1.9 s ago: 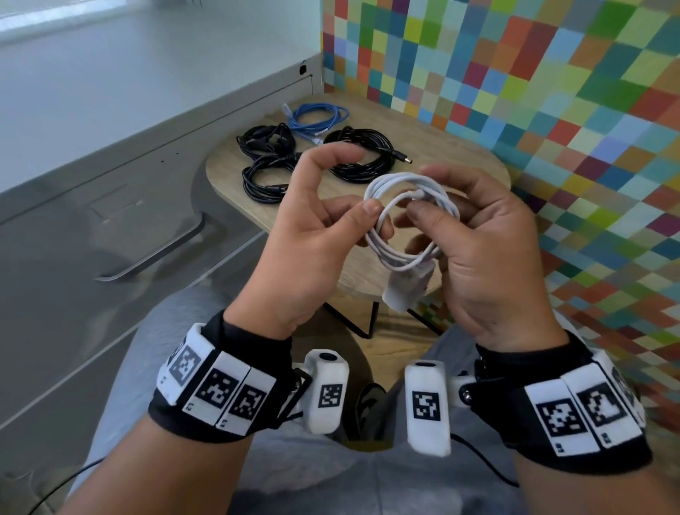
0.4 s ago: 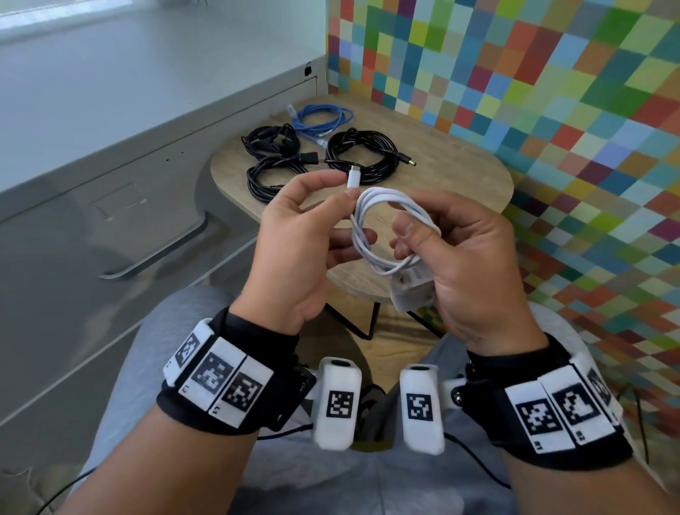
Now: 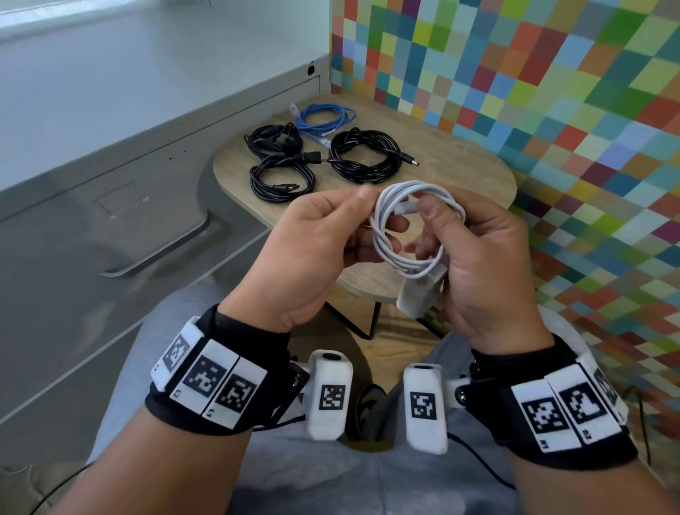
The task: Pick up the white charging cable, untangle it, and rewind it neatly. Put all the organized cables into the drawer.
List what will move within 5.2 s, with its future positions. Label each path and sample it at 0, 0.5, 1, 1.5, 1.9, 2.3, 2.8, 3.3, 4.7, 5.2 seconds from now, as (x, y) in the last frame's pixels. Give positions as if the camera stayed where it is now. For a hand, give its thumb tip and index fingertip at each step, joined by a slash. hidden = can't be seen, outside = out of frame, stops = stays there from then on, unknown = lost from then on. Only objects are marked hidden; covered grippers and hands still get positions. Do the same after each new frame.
white charging cable with adapter: (416, 236) (404, 233) (393, 233) (394, 241) (397, 221) (343, 193) (335, 184) (313, 191) stops
left hand: (367, 192)/(400, 207) (376, 198)/(377, 167) (372, 192)/(383, 178) (378, 202)/(391, 192) (374, 211)/(377, 205) (323, 186)/(323, 189) (307, 187)/(318, 194) (302, 197)/(313, 204) unknown
right hand: (423, 199)/(411, 197) (427, 205)/(408, 180) (412, 212)/(393, 189) (416, 208)/(409, 189) (424, 202)/(416, 184) (367, 257)/(377, 197) (387, 219)/(387, 213) (371, 230)/(369, 211) unknown

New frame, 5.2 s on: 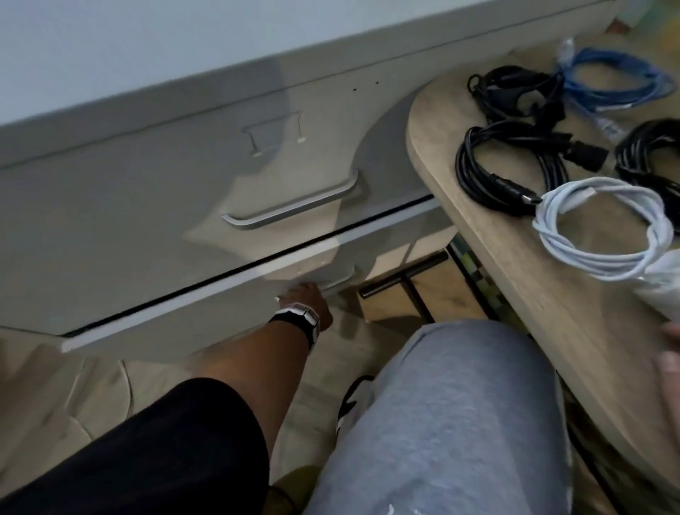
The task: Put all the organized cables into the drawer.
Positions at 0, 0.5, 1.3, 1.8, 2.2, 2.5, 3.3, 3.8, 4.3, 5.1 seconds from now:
white charging cable with adapter: (606, 231) (606, 231) (606, 231) (606, 231) (606, 231) (606, 231) (606, 231) (606, 231) (606, 231) (531, 222)
small coiled black cable: (514, 168) (514, 168) (514, 168) (506, 167) (419, 178) (381, 184) (321, 232) hidden hidden (268, 338)

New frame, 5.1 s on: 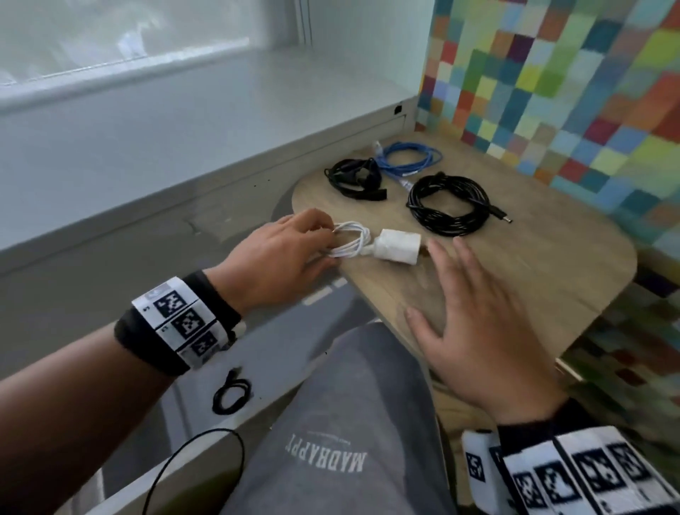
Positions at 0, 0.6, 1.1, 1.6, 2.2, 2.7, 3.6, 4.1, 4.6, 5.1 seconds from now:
white charging cable with adapter: (359, 241) (265, 320) hidden hidden (271, 362) stops
compact black cable bundle: (356, 178) (356, 178) (356, 178) (356, 178) (362, 182) (337, 194) hidden hidden (302, 343) (302, 343)
left hand: (337, 260)/(336, 246) (254, 332)/(248, 336) unknown

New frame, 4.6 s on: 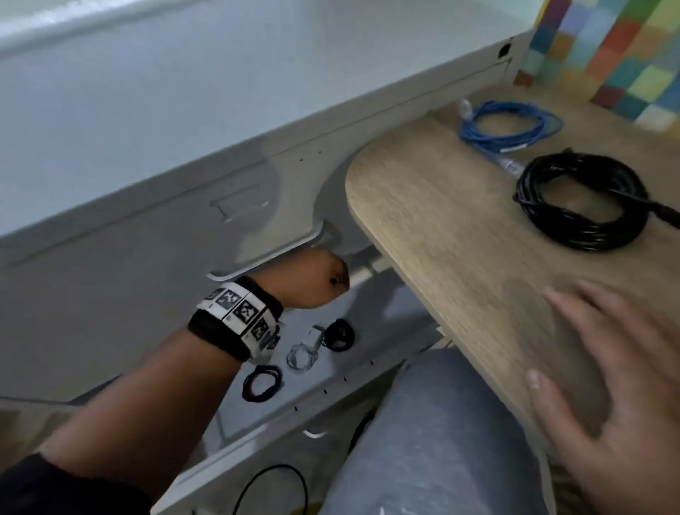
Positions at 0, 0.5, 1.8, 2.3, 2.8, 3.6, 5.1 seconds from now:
blue ethernet cable: (508, 126) (510, 129) (367, 301) (371, 317) (375, 332) stops
large coiled black cable: (582, 201) (582, 201) (582, 201) (582, 201) (582, 201) (579, 205) (267, 336)
left hand: (346, 282)/(341, 292) (491, 138)/(508, 128) (359, 310)/(351, 312) unknown
right hand: (529, 375)/(539, 290) (543, 375)/(559, 289) (535, 384)/(544, 298) unknown

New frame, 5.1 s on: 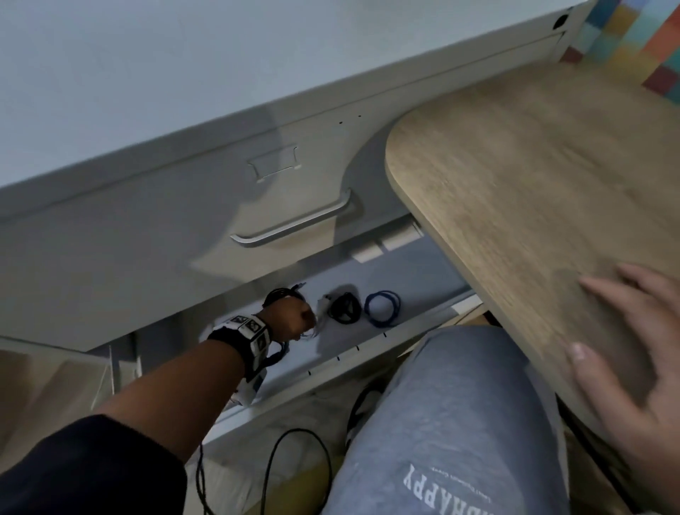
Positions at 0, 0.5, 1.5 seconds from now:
gray metal cabinet drawer: (308, 377) (295, 371) (286, 289)
left hand: (313, 318)/(299, 331) (328, 375)/(321, 368) (285, 299)/(295, 282)
right hand: (572, 386)/(574, 314) (582, 349)/(585, 287) (579, 348)/(586, 285)

